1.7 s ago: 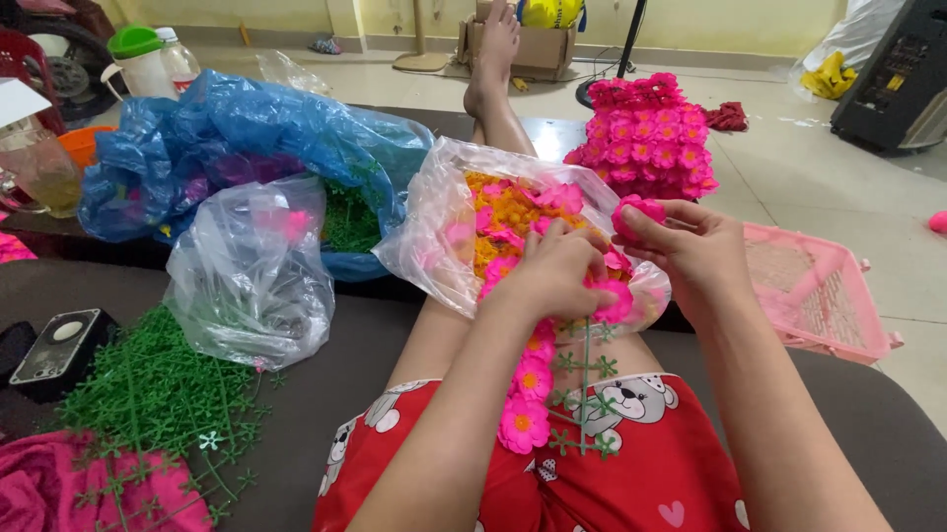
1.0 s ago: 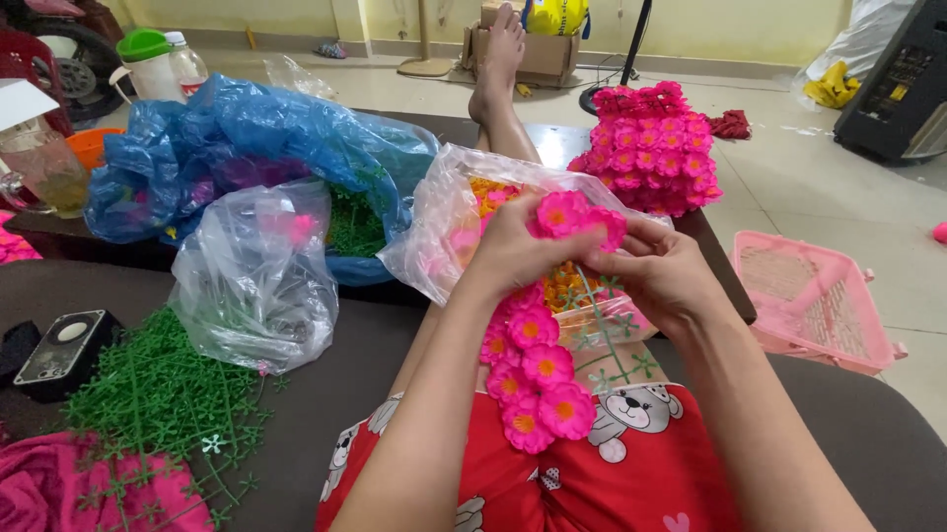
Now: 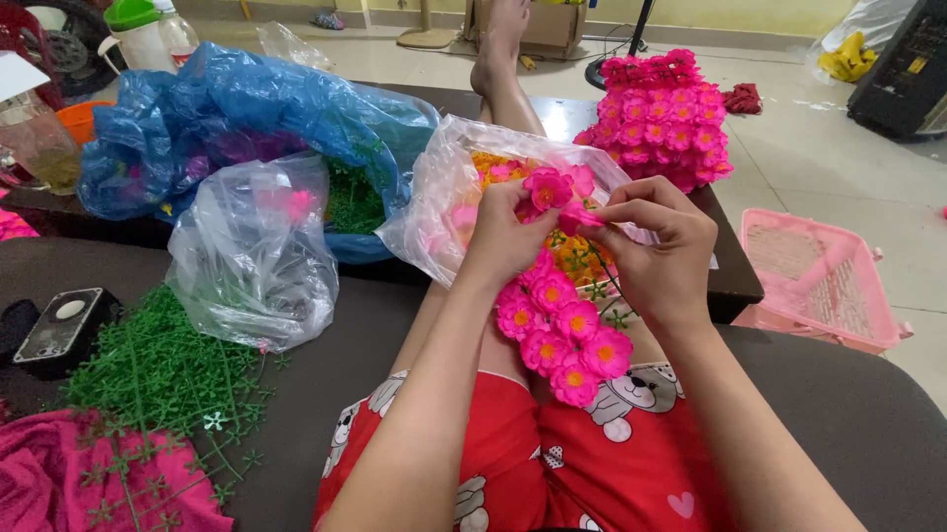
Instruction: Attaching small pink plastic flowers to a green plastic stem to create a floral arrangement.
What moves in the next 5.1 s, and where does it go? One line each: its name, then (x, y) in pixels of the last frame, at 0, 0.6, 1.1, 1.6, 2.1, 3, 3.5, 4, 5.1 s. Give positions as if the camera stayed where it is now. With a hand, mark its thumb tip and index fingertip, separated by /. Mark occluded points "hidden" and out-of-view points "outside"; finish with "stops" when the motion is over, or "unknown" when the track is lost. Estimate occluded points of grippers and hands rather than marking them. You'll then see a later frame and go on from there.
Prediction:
green plastic stem grid with pink flowers: (565, 299) (566, 297) (565, 297) (565, 254) (563, 268) (548, 406) stops
small pink plastic flower: (579, 219) (581, 215) (589, 214) (629, 187) (641, 215) (616, 361) stops
left hand: (569, 208)/(570, 205) (571, 213)/(566, 208) (587, 210)/(577, 210) (581, 154)/(550, 141) (539, 181)/(545, 181) (509, 286)/(474, 288) (506, 245)/(486, 252) (499, 248)/(490, 252) (560, 196)/(554, 189)
right hand: (576, 222)/(587, 214) (573, 215)/(585, 206) (580, 215)/(600, 205) (590, 213)/(596, 208) (603, 220)/(579, 230) (602, 264)/(601, 269) (548, 195)/(562, 186) (568, 194)/(581, 190) (607, 204)/(607, 202)

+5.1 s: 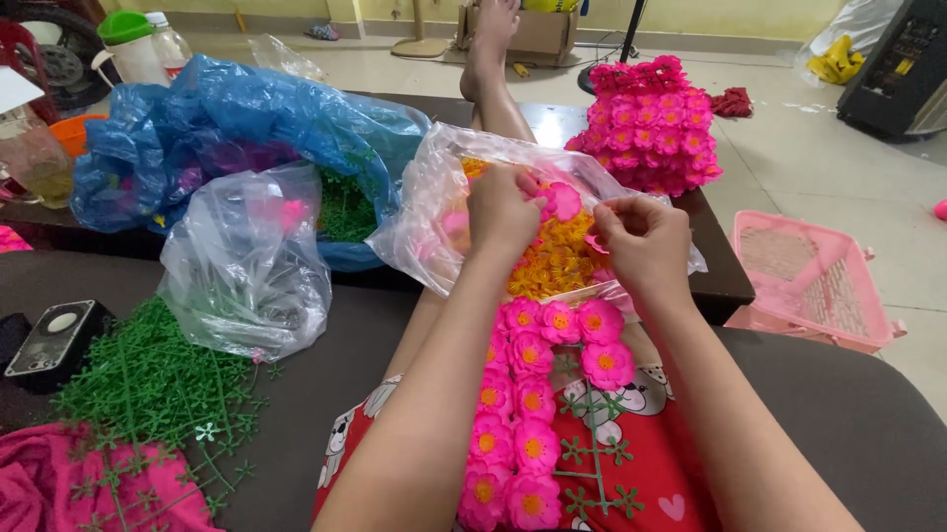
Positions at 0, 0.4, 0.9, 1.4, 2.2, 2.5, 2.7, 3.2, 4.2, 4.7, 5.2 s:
small pink plastic flower: (596, 241) (547, 219) (558, 217) (560, 213) (561, 213) (548, 226) (554, 224) (572, 220) (566, 215) (558, 218) (591, 206)
left hand: (549, 200)/(542, 193) (538, 208)/(511, 203) (562, 197)/(558, 206) (553, 207)/(544, 195) (556, 211)/(549, 201) (549, 220)/(532, 206) (558, 226)/(542, 212) (541, 226)/(567, 216) (564, 204)/(559, 217) (549, 218)/(549, 222) (530, 209)/(534, 215)
right hand: (593, 208)/(593, 205) (553, 235)/(556, 214) (563, 227)/(565, 218) (568, 212)/(565, 212) (561, 205)/(567, 203) (542, 221)/(552, 216) (557, 214)/(561, 217) (583, 207)/(567, 220) (571, 214)/(554, 217) (560, 220)/(554, 227) (602, 208)/(593, 212)

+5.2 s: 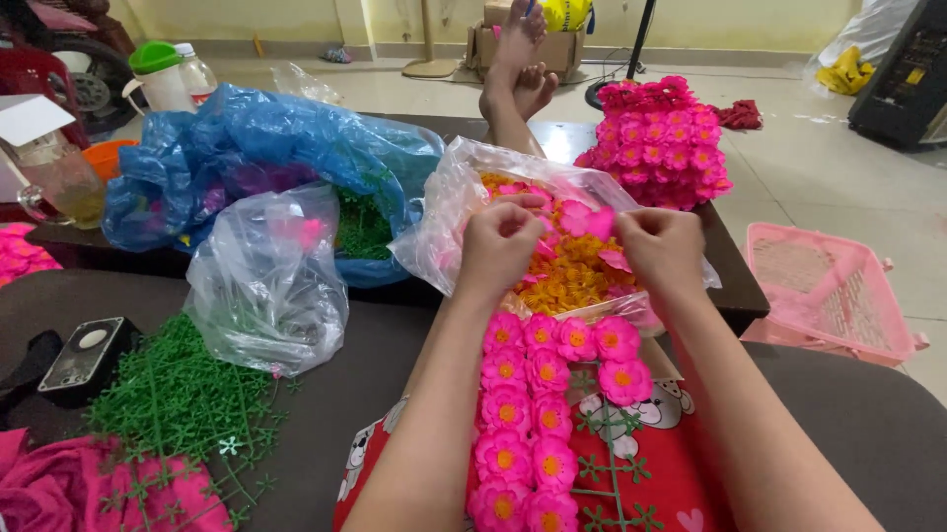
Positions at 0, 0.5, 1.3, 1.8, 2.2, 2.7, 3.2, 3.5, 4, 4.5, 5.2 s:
small pink plastic flower: (602, 223) (557, 219) (555, 231) (555, 238) (553, 238) (556, 237) (562, 241) (569, 237) (636, 236) (661, 234) (641, 230)
left hand: (543, 227)/(548, 233) (549, 203)/(549, 210) (552, 216)/(547, 209) (552, 222)/(554, 212) (552, 223)/(554, 215) (556, 222)/(558, 214) (556, 229)/(569, 219) (561, 237)/(560, 217) (549, 220)/(548, 210) (570, 216)/(565, 196) (563, 217)/(555, 204)
right hand: (614, 225)/(605, 229) (557, 219)/(562, 223) (556, 235)/(571, 225) (554, 236)/(569, 228) (556, 236)/(565, 230) (558, 236)/(568, 228) (561, 235)/(576, 227) (565, 232)/(589, 205) (629, 225)/(624, 217) (661, 225)/(653, 216) (615, 250)/(634, 214)

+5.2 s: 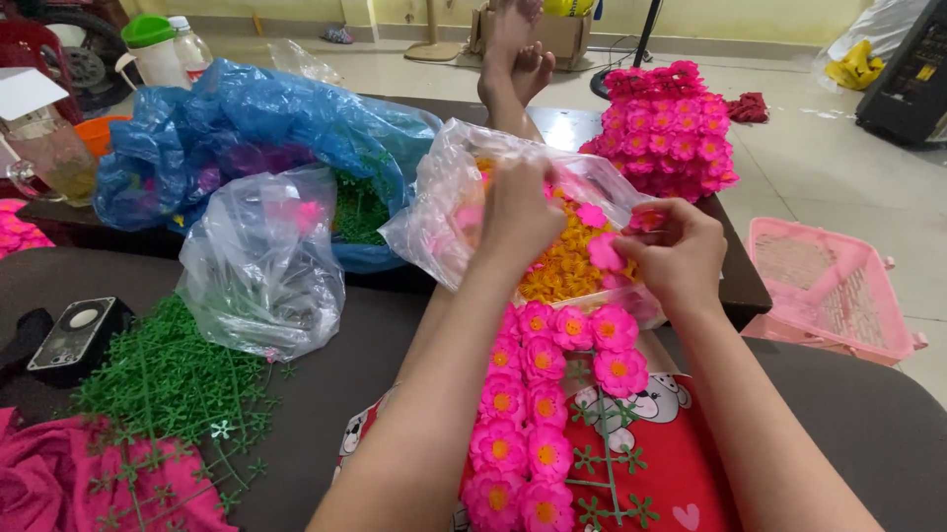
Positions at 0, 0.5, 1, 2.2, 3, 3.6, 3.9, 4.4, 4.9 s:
small pink plastic flower: (645, 222) (595, 210) (606, 210) (625, 221) (642, 223) (623, 218) (626, 217) (689, 224) (649, 219)
left hand: (565, 207)/(558, 194) (549, 213)/(530, 200) (530, 213)/(529, 203) (580, 213)/(564, 199) (508, 186)/(510, 173) (557, 205)/(556, 189) (586, 209)/(557, 206) (511, 211)/(495, 193) (612, 195)/(588, 190)
right hand: (618, 242)/(638, 205) (553, 230)/(591, 193) (561, 227)/(598, 197) (588, 229)/(615, 215) (600, 235)/(631, 213) (585, 220)/(612, 206) (585, 229)/(612, 206) (655, 219)/(677, 214) (617, 201)/(635, 211)

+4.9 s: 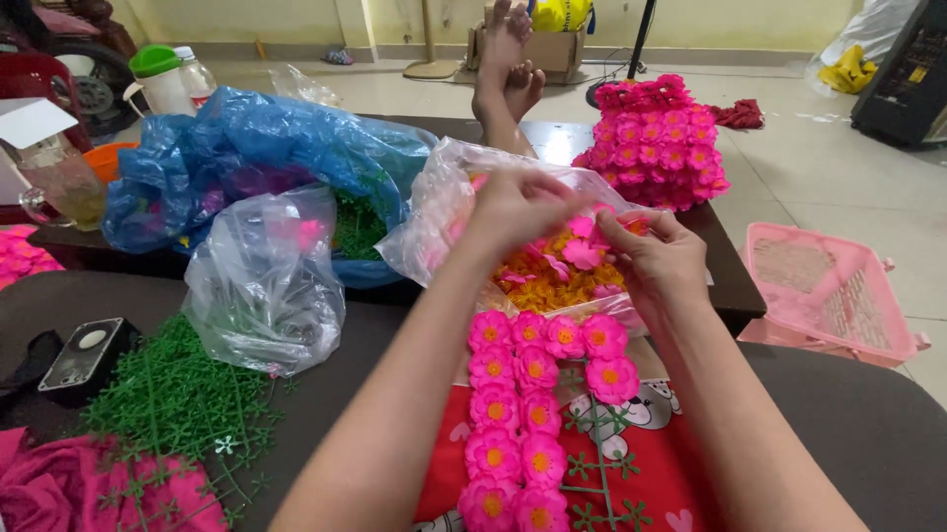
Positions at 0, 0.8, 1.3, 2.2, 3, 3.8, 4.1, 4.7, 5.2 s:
small pink plastic flower: (633, 226) (664, 240) (662, 246) (610, 237) (662, 236) (634, 234) (658, 235) (608, 222) (557, 232)
left hand: (596, 204)/(574, 199) (499, 175)/(506, 164) (588, 251)/(582, 242) (549, 228)/(548, 224) (497, 198)/(501, 195) (562, 232)/(564, 214) (511, 220)/(520, 195) (512, 206)/(514, 204) (543, 230)/(544, 219)
right hand: (601, 209)/(620, 218) (624, 230)/(649, 231) (624, 250)/(652, 237) (567, 247)/(596, 223) (615, 232)/(652, 224) (590, 222)/(619, 224) (615, 218)/(644, 226) (585, 214)/(593, 204) (549, 239)/(567, 223)

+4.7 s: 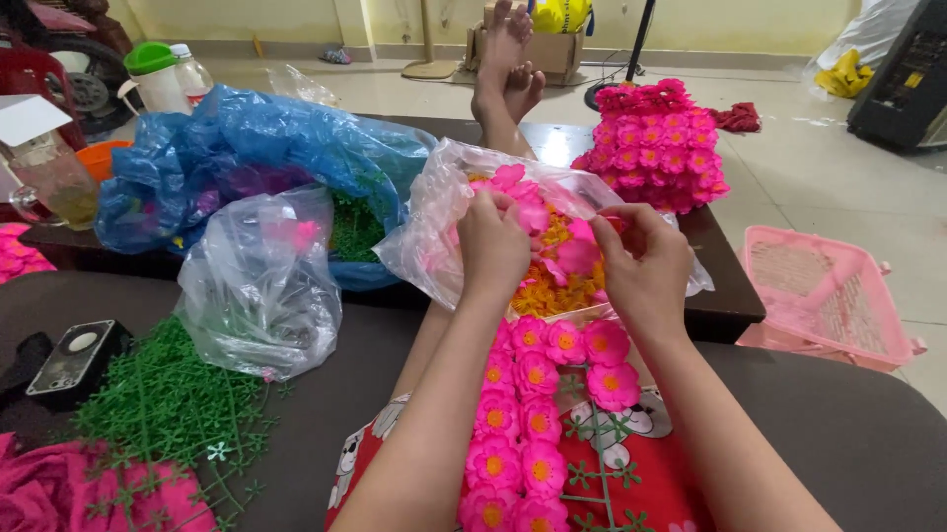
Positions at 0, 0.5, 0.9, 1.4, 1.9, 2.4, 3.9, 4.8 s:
small pink plastic flower: (616, 228) (563, 237) (566, 246) (577, 247) (654, 237) (646, 236) (579, 244) (572, 258)
left hand: (518, 210)/(520, 208) (548, 235)/(549, 223) (555, 232)/(561, 222) (564, 240)/(580, 224) (575, 277)/(594, 253) (585, 241)/(583, 239) (557, 231)/(539, 233) (564, 241)/(564, 233)
right hand: (592, 219)/(600, 209) (556, 244)/(574, 229) (560, 256)/(577, 239) (562, 250)/(591, 232) (637, 228)/(653, 226) (628, 225)/(646, 219) (562, 249)/(583, 221) (564, 266)/(578, 243)

